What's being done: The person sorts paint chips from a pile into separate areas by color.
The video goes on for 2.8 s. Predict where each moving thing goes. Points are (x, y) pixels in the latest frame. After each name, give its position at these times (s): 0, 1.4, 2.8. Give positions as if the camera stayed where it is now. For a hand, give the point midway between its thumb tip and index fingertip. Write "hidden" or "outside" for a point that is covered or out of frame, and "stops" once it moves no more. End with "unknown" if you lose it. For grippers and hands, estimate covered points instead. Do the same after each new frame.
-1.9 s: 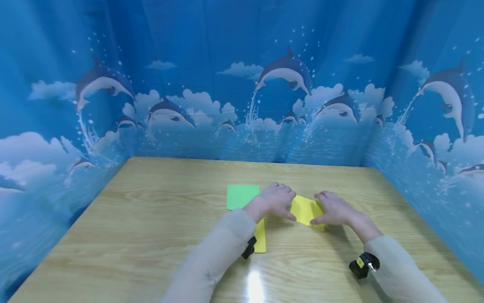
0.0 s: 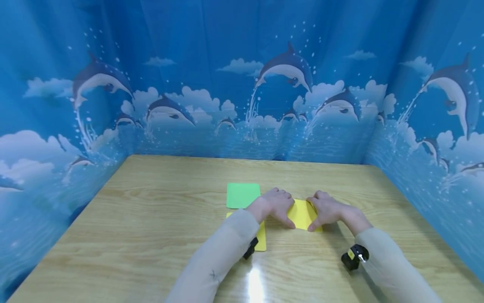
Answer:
yellow paint chip: (303, 215) (297, 207) (249, 227)
left hand: (294, 216) (288, 209) (236, 232)
right hand: (306, 214) (302, 209) (260, 229)

